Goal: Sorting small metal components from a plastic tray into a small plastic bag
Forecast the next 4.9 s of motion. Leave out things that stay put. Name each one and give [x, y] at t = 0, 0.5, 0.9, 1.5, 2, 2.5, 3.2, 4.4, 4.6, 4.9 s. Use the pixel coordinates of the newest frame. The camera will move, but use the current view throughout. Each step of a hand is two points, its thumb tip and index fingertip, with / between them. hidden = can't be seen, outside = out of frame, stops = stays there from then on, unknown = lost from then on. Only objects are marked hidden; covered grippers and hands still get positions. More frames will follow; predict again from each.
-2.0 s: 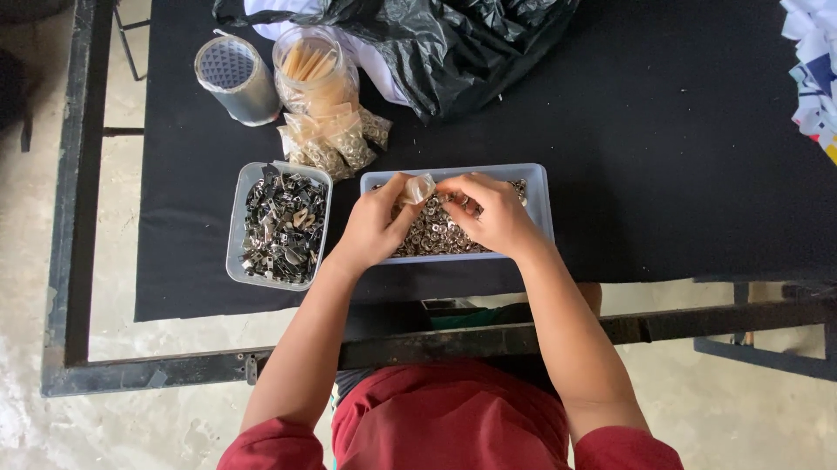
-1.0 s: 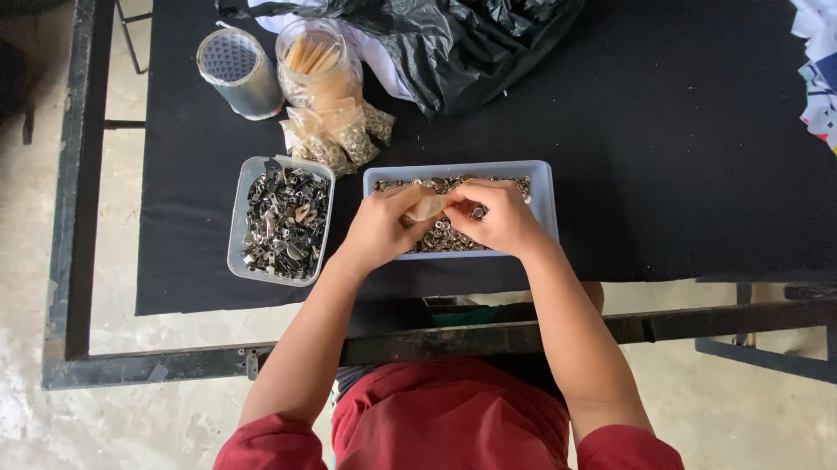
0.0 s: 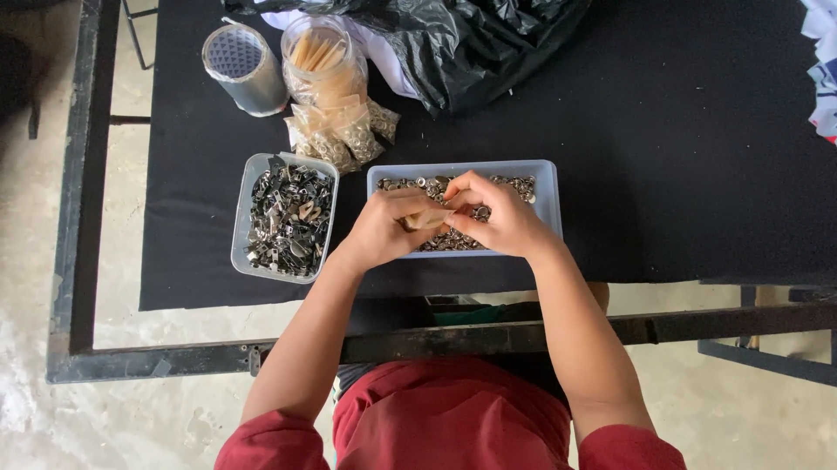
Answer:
small clear plastic bag: [426, 218] [408, 192] [410, 183] [418, 189] [416, 185] [422, 189] [427, 201] [422, 204] [408, 190] [382, 171]
left hand: [443, 219]/[445, 218] [423, 211]/[419, 196] [410, 193]/[417, 187] [420, 201]/[422, 191] [418, 199]/[423, 185] [420, 205]/[426, 183] [433, 219]/[432, 194] [424, 209]/[428, 195] [427, 195]/[418, 180] [398, 177]/[390, 162]
right hand: [447, 221]/[444, 199] [446, 210]/[457, 209] [433, 244]/[439, 219] [442, 229]/[438, 219] [447, 206]/[445, 198] [449, 200]/[442, 198] [450, 201]/[447, 192] [447, 200]/[448, 194] [459, 190]/[450, 185] [459, 190]/[460, 181]

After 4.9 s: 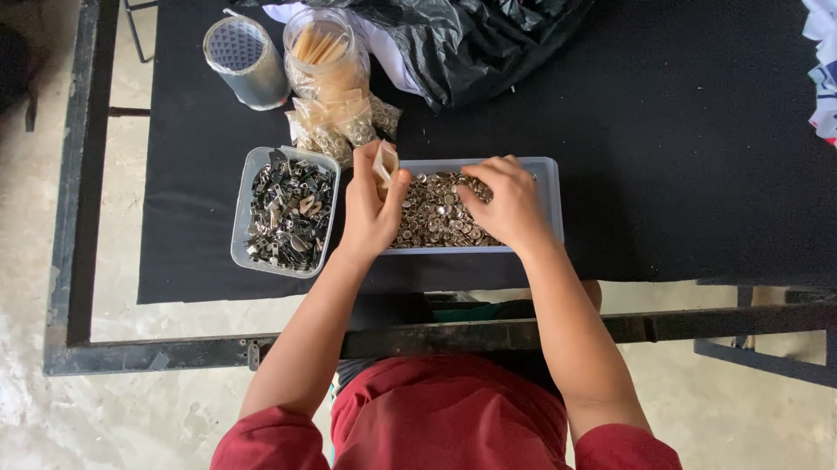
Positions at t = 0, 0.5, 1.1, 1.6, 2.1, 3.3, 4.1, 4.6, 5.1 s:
small clear plastic bag: [385, 164] [395, 167] [401, 169] [402, 168] [404, 168] [406, 168] [405, 168] [423, 205] [419, 206]
left hand: [400, 170]/[392, 155] [411, 174]/[402, 158] [415, 178]/[407, 160] [417, 178]/[410, 163] [416, 178]/[411, 164] [417, 177]/[413, 165] [418, 177]/[413, 164] [447, 215]/[436, 190] [440, 212]/[432, 192]
right hand: [461, 185]/[462, 176] [445, 198]/[440, 194] [449, 194]/[449, 194] [468, 186]/[463, 185] [441, 211]/[434, 190] [450, 211]/[442, 170] [443, 212]/[442, 204] [449, 195]/[443, 189] [441, 205]/[438, 203]

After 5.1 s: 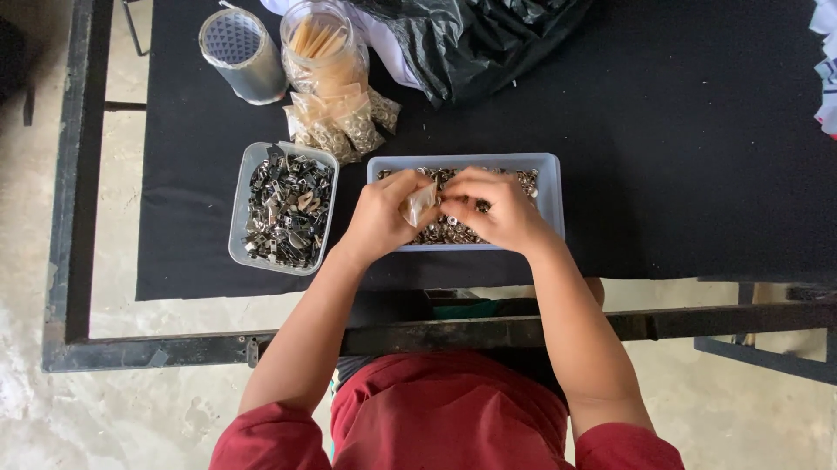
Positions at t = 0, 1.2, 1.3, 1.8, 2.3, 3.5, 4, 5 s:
small clear plastic bag: [420, 204] [434, 193] [436, 194] [434, 186] [428, 180] [427, 188] stops
right hand: [442, 203]/[439, 200] [452, 191]/[445, 192] [453, 189]/[447, 190] [464, 179]/[461, 175] [476, 222]/[505, 203] [470, 198]/[455, 181] [466, 205]/[456, 185] [475, 198]/[461, 188]

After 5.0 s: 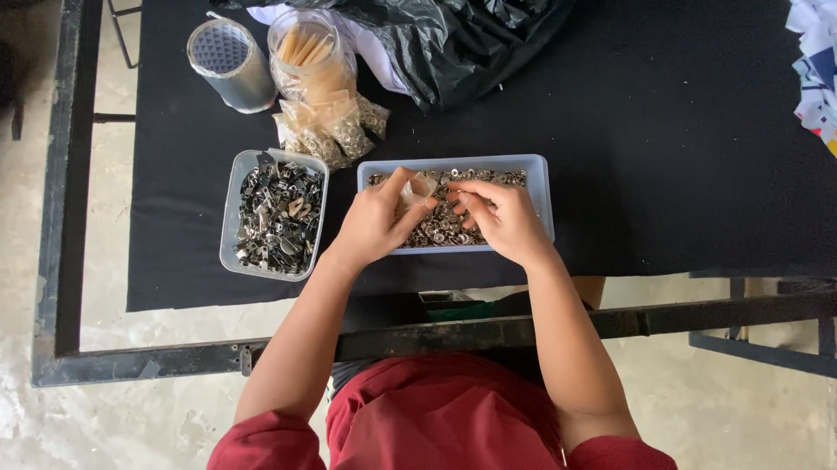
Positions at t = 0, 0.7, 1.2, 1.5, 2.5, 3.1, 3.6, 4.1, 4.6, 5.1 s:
small clear plastic bag: [416, 192] [431, 214] [430, 212] [426, 204] [425, 200] [423, 200] [423, 200] [425, 208] [423, 212] [425, 221]
left hand: [430, 208]/[421, 184] [441, 218]/[435, 207] [444, 221]/[438, 204] [439, 215]/[432, 195] [435, 214]/[427, 191] [435, 214]/[427, 192] [434, 213]/[428, 192] [437, 220]/[431, 196] [430, 223]/[424, 201] [429, 223]/[430, 211]
right hand: [465, 199]/[450, 190] [448, 214]/[440, 208] [449, 205]/[442, 205] [481, 189]/[457, 184] [444, 208]/[450, 197] [459, 196]/[454, 195] [467, 192]/[452, 187] [450, 202]/[442, 209] [441, 215]/[431, 211] [445, 211]/[435, 207]

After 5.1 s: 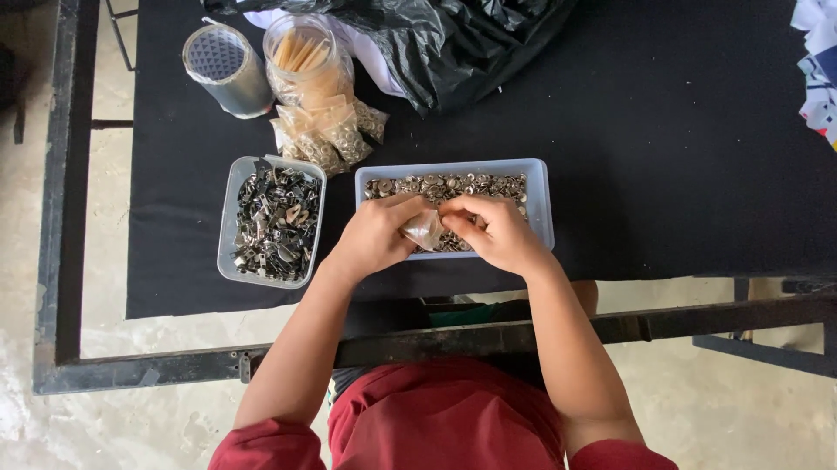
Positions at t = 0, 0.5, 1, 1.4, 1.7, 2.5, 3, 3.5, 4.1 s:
small clear plastic bag: [422, 228] [423, 230] [419, 222] [407, 202] [411, 205] [395, 182] [405, 211] [408, 226] [408, 222]
left hand: [427, 230]/[427, 218] [424, 234]/[432, 216] [426, 228]/[427, 207] [426, 209]/[410, 197] [424, 213]/[410, 203] [391, 197]/[406, 181] [419, 216]/[422, 206] [424, 218]/[435, 218] [421, 218]/[425, 218]
right hand: [443, 218]/[433, 214] [443, 225]/[441, 221] [464, 201]/[462, 200] [448, 202]/[467, 180] [449, 210]/[451, 198] [442, 224]/[437, 216] [426, 219]/[427, 213] [426, 217]/[432, 226] [430, 211]/[426, 215]

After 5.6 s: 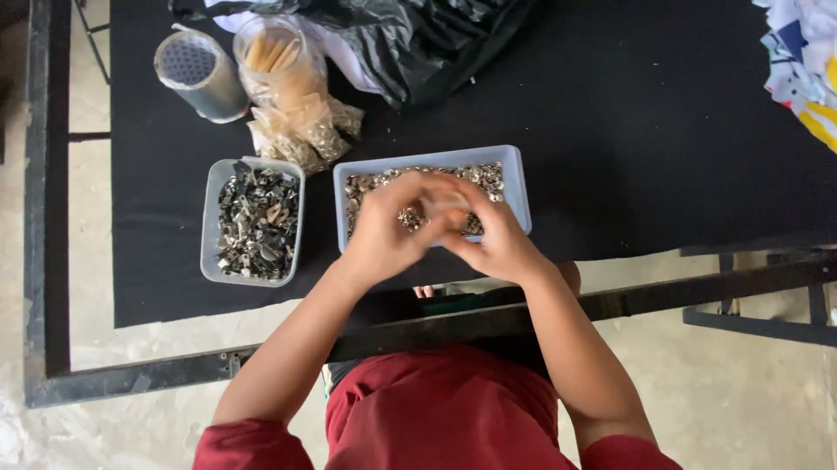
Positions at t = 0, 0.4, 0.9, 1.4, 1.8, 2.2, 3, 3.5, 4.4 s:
small clear plastic bag: [445, 204] [567, 178] [534, 187] [512, 194] [513, 194] [513, 192] [510, 193] [506, 196] [453, 189]
left hand: [461, 215]/[456, 191] [479, 195]/[485, 173] [501, 205]/[494, 187] [482, 200]/[483, 194] [433, 190]/[441, 181] [423, 187]/[435, 179] [421, 187]/[430, 180] [422, 189]/[429, 181] [416, 182]/[424, 169]
right hand: [437, 235]/[439, 177] [524, 179]/[532, 187] [514, 177]/[517, 193] [494, 184]/[509, 190] [492, 185]/[509, 192] [494, 183]/[511, 196] [493, 183]/[507, 195] [494, 189]/[504, 197] [458, 190]/[448, 182]

